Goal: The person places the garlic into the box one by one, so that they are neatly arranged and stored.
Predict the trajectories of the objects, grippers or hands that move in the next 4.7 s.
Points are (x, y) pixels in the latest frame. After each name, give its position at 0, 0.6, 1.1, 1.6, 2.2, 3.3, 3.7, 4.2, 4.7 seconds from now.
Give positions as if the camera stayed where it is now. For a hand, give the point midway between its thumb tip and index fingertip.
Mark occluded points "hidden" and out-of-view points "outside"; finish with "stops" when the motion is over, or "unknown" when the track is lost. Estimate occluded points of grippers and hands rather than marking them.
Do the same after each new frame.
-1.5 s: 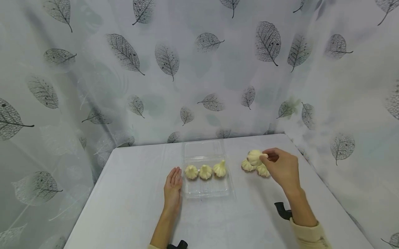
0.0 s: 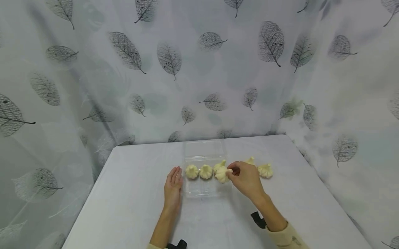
garlic bulb: (222, 174) (218, 180) (218, 183) (219, 185) stops
right hand: (229, 172) (224, 177) (223, 180) (223, 182) (231, 174) (264, 161) (268, 162) (269, 164) (270, 164)

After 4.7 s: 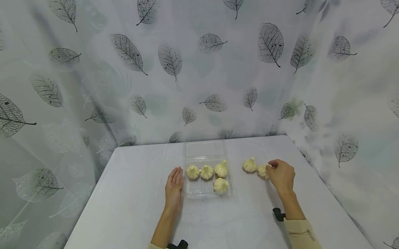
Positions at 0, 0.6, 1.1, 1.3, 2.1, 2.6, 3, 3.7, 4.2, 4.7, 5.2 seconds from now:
garlic bulb: (263, 172) (265, 166) (262, 163) (259, 162) (239, 164) (229, 166) (222, 169) (209, 177) (205, 180) (203, 183) (203, 186)
right hand: (271, 164) (273, 160) (270, 158) (267, 157) (247, 161) (235, 163) (228, 166) (214, 173) (209, 176) (207, 179) (206, 183)

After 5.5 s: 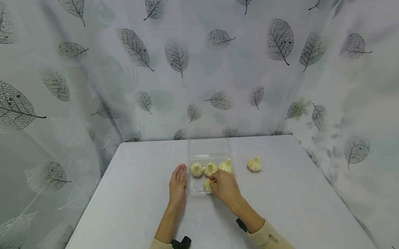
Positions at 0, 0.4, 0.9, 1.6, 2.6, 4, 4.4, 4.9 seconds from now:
garlic bulb: (254, 165) (254, 165) (254, 165) (254, 165) (254, 166) (246, 158) (236, 161) (228, 163)
right hand: (212, 182) (213, 179) (234, 163) (259, 153) (259, 156) (250, 152) (240, 154) (232, 155)

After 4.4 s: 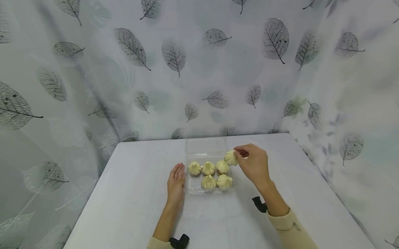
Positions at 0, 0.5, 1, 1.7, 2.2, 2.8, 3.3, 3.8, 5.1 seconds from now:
garlic bulb: (231, 158) (224, 160) (215, 164) (206, 167) (200, 171) (195, 177) (192, 181) (192, 184) (195, 184)
left hand: (183, 171) (183, 171) (182, 171) (182, 171) (182, 171) (182, 171) (182, 169) (182, 171) (180, 162)
right hand: (237, 152) (229, 153) (219, 158) (210, 161) (204, 165) (198, 170) (195, 174) (194, 177) (224, 153)

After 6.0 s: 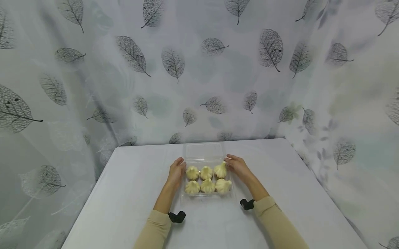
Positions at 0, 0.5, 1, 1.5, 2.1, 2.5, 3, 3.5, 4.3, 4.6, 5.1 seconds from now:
left hand: (184, 161) (185, 161) (184, 161) (184, 161) (184, 162) (184, 164) (184, 165) (182, 163) (180, 172) (180, 181) (182, 191)
right hand: (229, 157) (228, 158) (229, 159) (229, 158) (230, 159) (230, 160) (232, 159) (232, 159) (235, 166) (236, 175) (237, 188)

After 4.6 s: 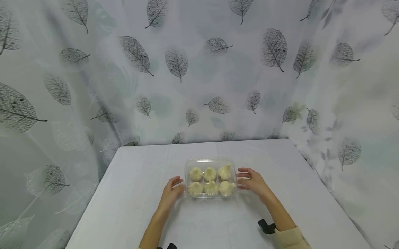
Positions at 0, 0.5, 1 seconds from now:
left hand: (183, 181) (186, 191) (187, 194)
right hand: (239, 175) (241, 188) (239, 194)

